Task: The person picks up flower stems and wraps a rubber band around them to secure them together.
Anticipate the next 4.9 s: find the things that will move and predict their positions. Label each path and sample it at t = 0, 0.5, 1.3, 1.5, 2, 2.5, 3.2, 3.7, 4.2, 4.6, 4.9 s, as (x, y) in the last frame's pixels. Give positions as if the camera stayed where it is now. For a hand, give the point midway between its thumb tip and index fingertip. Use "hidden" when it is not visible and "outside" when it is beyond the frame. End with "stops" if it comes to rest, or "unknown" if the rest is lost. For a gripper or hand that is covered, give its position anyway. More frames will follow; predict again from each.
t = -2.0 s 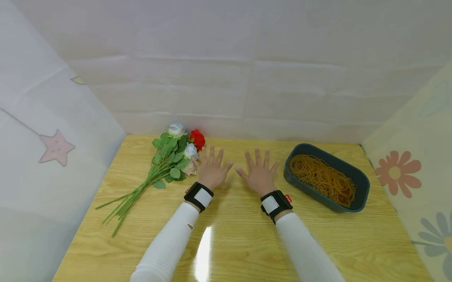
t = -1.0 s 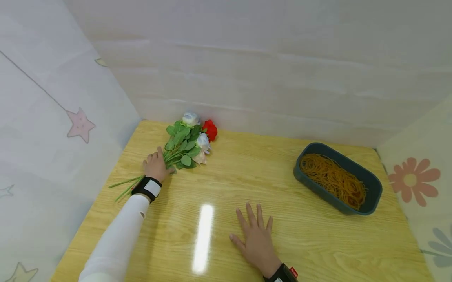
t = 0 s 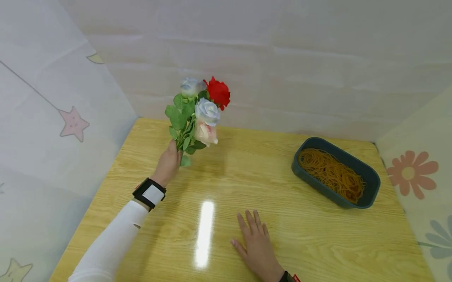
bunch of artificial roses: (185, 138) (197, 135) (215, 146) (219, 146) (228, 145) (233, 146) stops
left hand: (183, 146) (209, 141) (225, 157) (230, 154) (244, 146) stops
right hand: (240, 228) (251, 214) (247, 205) (248, 209) (269, 198) (282, 188) (282, 182) (339, 158) (349, 152) (338, 154) (335, 156)

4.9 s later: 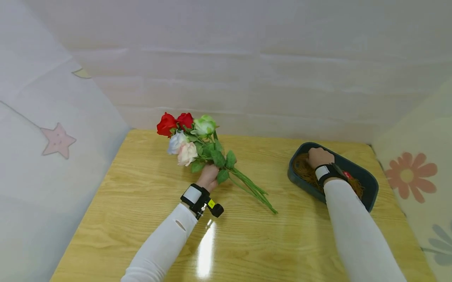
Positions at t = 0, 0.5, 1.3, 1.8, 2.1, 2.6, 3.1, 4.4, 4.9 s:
tan rubber band: hidden hidden hidden (312, 154) (309, 153) (299, 184) (299, 199) (278, 199) (279, 201)
right hand: (314, 161) (316, 160) (320, 154) (322, 149) (322, 148) (305, 181) (302, 193) (280, 192) (282, 194)

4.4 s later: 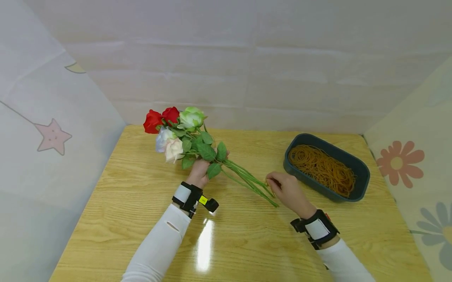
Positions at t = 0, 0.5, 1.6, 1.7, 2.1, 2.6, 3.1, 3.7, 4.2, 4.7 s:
bunch of artificial roses: (202, 150) (199, 149) (210, 154) (210, 154) (213, 156) (216, 159) (219, 159) (218, 157) (212, 149) (199, 141)
tan rubber band: (269, 190) (271, 191) (258, 180) (257, 179) (249, 175) (245, 170) (242, 169) (246, 170) (238, 168) (234, 159)
left hand: (219, 148) (216, 147) (227, 153) (226, 154) (227, 156) (232, 160) (234, 160) (234, 158) (226, 142) (214, 132)
right hand: (271, 182) (274, 183) (262, 175) (260, 173) (254, 169) (249, 164) (245, 161) (250, 157) (241, 165) (236, 172)

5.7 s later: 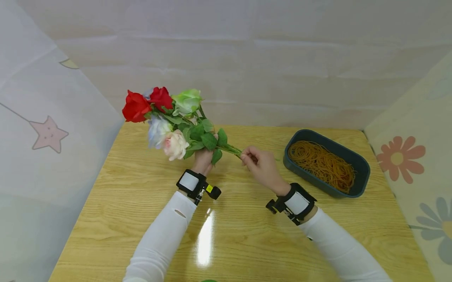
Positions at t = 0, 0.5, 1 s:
tan rubber band: (238, 156) (249, 153) (252, 155)
left hand: (220, 134) (226, 142) unknown
right hand: (246, 158) (262, 145) (270, 149)

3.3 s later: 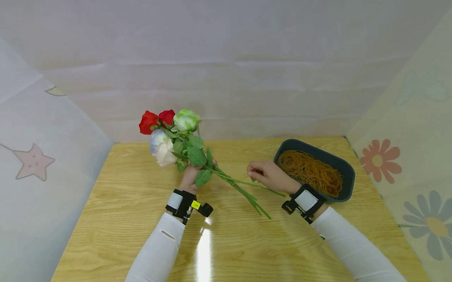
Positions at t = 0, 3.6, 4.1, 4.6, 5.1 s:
bunch of artificial roses: hidden (189, 160) (189, 160) (197, 160) (207, 163)

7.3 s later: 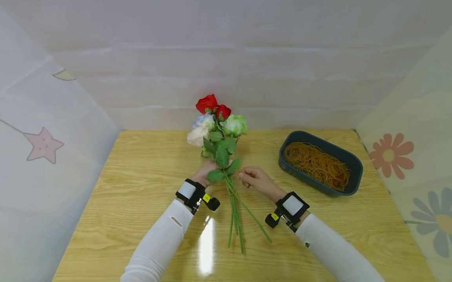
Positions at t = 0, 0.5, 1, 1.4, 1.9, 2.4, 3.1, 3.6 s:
bunch of artificial roses: (222, 158) (221, 158) (225, 160) (227, 167) (231, 173) (234, 176) stops
left hand: (234, 161) (233, 160) (236, 164) (239, 168) (242, 178) (242, 185) stops
right hand: (243, 180) (239, 192) (237, 204) (241, 212) (244, 218) (245, 218) (243, 218) (250, 212)

